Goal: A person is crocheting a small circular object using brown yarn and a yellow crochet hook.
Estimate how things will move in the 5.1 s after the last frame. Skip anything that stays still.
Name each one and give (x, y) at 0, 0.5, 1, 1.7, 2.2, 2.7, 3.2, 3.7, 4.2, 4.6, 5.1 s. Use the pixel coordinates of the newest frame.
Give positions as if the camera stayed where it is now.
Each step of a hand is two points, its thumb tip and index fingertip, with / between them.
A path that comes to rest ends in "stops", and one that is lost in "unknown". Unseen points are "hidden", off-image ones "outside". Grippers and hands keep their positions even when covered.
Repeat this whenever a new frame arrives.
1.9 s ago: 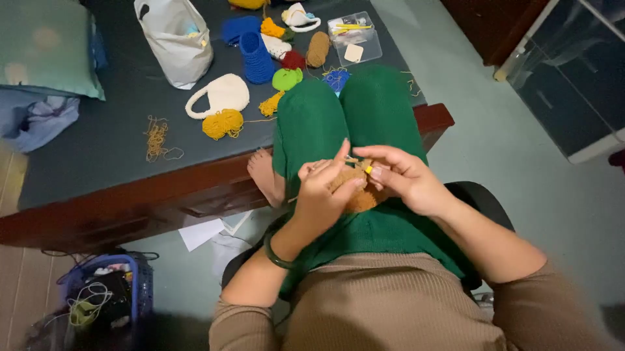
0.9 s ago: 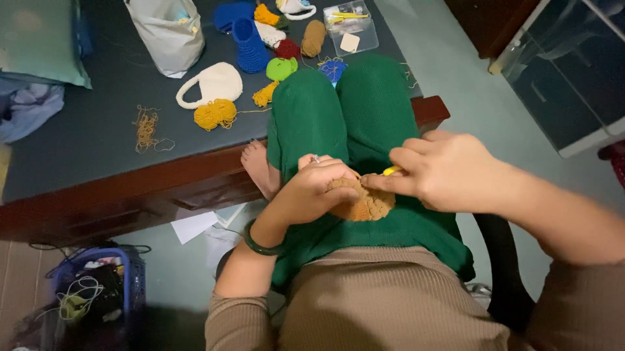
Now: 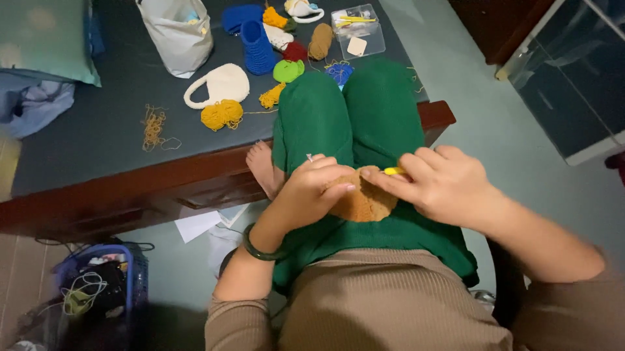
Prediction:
brown circular crochet piece: (364, 198) (378, 198) (376, 192) (364, 193) (368, 210) (370, 206) (370, 210) stops
yellow crochet hook: (393, 171) (378, 176) (378, 170) (384, 168) (391, 178) (386, 176) (390, 179) (396, 182) (392, 183) stops
left hand: (352, 182)/(360, 176) (358, 186)/(356, 186) (372, 178)/(359, 146) (360, 184)/(357, 161) (361, 189)/(355, 191) (361, 187)/(351, 189) (367, 190)/(350, 194) (364, 198)/(359, 198) (368, 190)/(360, 190) (364, 189)/(360, 195) (358, 188)/(355, 199)
right hand: (403, 174)/(377, 173) (400, 174)/(363, 167) (389, 171)/(367, 164) (386, 165)/(379, 163) (408, 170)/(393, 175) (401, 173)/(386, 173) (407, 173)/(391, 177) (400, 177)/(388, 181) (394, 181)/(382, 178) (391, 181)/(380, 180) (400, 177)/(387, 180)

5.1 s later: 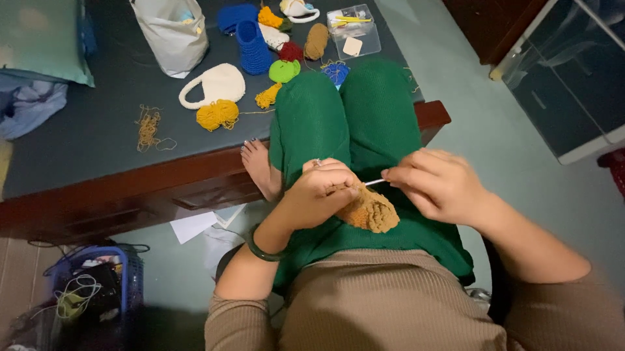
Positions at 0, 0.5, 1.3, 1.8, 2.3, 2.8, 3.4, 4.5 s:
brown circular crochet piece: (368, 209) (369, 212) (374, 203) (369, 189) (365, 189) (361, 185) (357, 193) (379, 188)
yellow crochet hook: (385, 179) (389, 186) (398, 182) (386, 166) (383, 164) (387, 163) (378, 172) (385, 163)
left hand: (355, 186)/(352, 197) (358, 193)/(349, 201) (373, 199)/(359, 198) (366, 174)/(354, 172) (372, 186)/(360, 149) (347, 160)/(306, 115) (359, 189)/(345, 162) (364, 180)/(368, 152)
right hand: (397, 175)/(384, 178) (398, 183)/(391, 184) (402, 180)/(393, 183) (392, 171)/(384, 162) (388, 165)/(377, 155) (390, 166)/(380, 155) (382, 176)/(371, 168) (397, 165)/(383, 161)

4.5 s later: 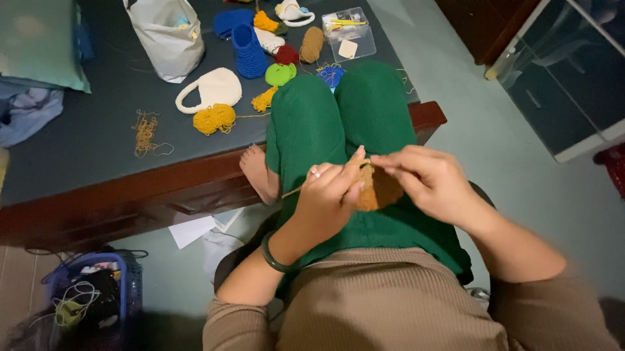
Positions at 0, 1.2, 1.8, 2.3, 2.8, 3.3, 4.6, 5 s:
brown circular crochet piece: (374, 188) (362, 189) (351, 179) (353, 191) (360, 195) (353, 184) (365, 176) (357, 164)
yellow crochet hook: (379, 164) (393, 166) (359, 159) (366, 172) (361, 174) (368, 164) (392, 163) (364, 158)
left hand: (359, 181)/(363, 153) (352, 176)/(350, 151) (350, 171)/(340, 144) (355, 179)/(348, 170) (355, 181)/(353, 172) (363, 174)/(352, 159) (367, 181)/(354, 173) (363, 174)/(350, 167)
right hand: (391, 166)/(377, 162) (403, 175)/(378, 165) (368, 163)/(358, 160) (398, 167)/(369, 167) (381, 173)/(360, 171) (374, 167)/(357, 148) (405, 170)/(378, 165) (370, 167)/(360, 162)

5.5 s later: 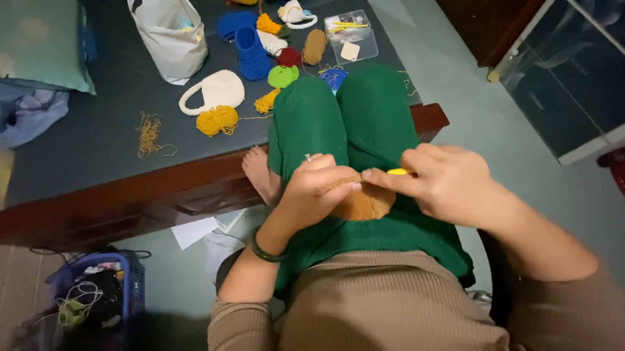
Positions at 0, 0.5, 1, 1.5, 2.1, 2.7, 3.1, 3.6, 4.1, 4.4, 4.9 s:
brown circular crochet piece: (363, 199) (368, 198) (368, 199) (358, 190) (361, 197) (365, 200) (367, 201) (360, 192) (361, 209) (366, 209) (348, 191)
yellow crochet hook: (396, 173) (377, 174) (373, 173) (373, 166) (380, 169) (380, 179) (374, 178) (374, 169) (377, 181) (387, 184) (368, 141)
left hand: (356, 182)/(357, 180) (354, 189)/(353, 188) (358, 173)/(353, 149) (354, 172)/(346, 159) (358, 185)/(354, 173) (357, 190)/(357, 182) (355, 177)/(357, 153) (357, 174)/(349, 148) (352, 189)/(352, 197) (353, 191)/(353, 198) (327, 159)/(334, 167)
right hand: (412, 170)/(378, 176) (384, 175)/(359, 163) (376, 172)/(353, 163) (369, 168)/(364, 152) (383, 169)/(382, 168) (384, 179)/(362, 168) (378, 178)/(357, 170) (374, 171)/(367, 162) (390, 174)/(380, 179) (393, 182)/(384, 180) (414, 141)/(420, 125)

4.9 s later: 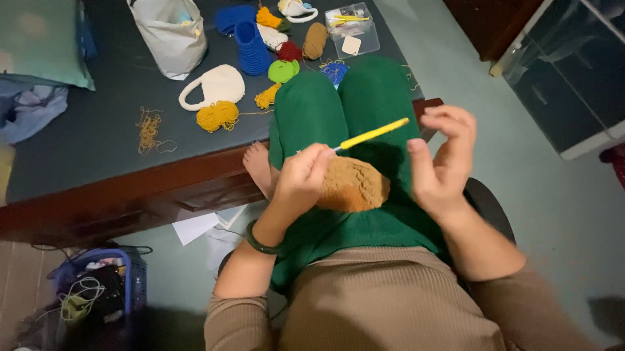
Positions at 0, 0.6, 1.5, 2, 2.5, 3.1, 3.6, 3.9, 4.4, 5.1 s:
brown circular crochet piece: (350, 185) (352, 173) (343, 151) (350, 140) (352, 137) (331, 170) (348, 173) (358, 175) (355, 171) (348, 184)
yellow crochet hook: (370, 136) (365, 142) (369, 194) (367, 189) (368, 186) (336, 116) (347, 134) (359, 151) (352, 158) (367, 154)
left hand: (328, 154)/(335, 161) (313, 151)/(321, 163) (345, 191)/(341, 186) (344, 186)/(343, 183) (347, 180)/(332, 182) (289, 128)/(299, 139) (303, 138)/(315, 143) (314, 147)/(323, 154) (309, 147)/(318, 159) (317, 150)/(322, 168)
right hand: (416, 134)/(423, 118) (387, 174)/(379, 161) (365, 120)/(367, 110) (381, 121)/(384, 100) (374, 118)/(379, 86) (381, 163)/(359, 139) (393, 149)/(377, 153) (403, 150)/(393, 159) (401, 153)/(387, 161) (372, 198)/(365, 186)

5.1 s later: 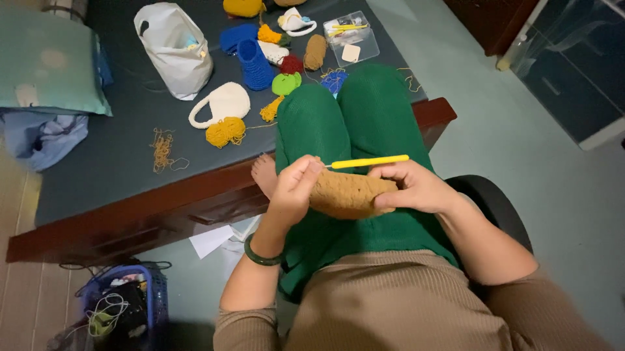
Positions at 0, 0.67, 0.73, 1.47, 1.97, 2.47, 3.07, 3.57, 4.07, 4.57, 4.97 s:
brown circular crochet piece: (350, 193) (337, 187) (333, 187) (352, 191) (355, 181) (347, 193) (358, 194) (345, 183) (356, 200) (359, 204) (362, 198)
yellow crochet hook: (366, 162) (361, 158) (365, 171) (354, 181) (373, 170) (361, 173) (380, 175) (352, 163) (358, 181) (356, 183) (364, 172)
left hand: (316, 161)/(323, 179) (326, 185)/(320, 189) (340, 190)/(338, 188) (358, 192)/(357, 174) (357, 181)/(354, 147) (342, 193)/(344, 162) (347, 189)/(347, 169) (347, 181)/(333, 143) (357, 199)/(354, 181) (354, 193)/(354, 184) (351, 173)/(349, 159)
right hand: (375, 205)/(368, 193) (374, 198)/(399, 147) (367, 197)/(368, 165) (382, 185)/(355, 179) (380, 173)/(366, 155) (385, 172)/(364, 170) (390, 185)/(377, 183) (358, 173)/(354, 168) (380, 178)/(356, 174) (370, 181)/(353, 182) (368, 172)/(353, 160)

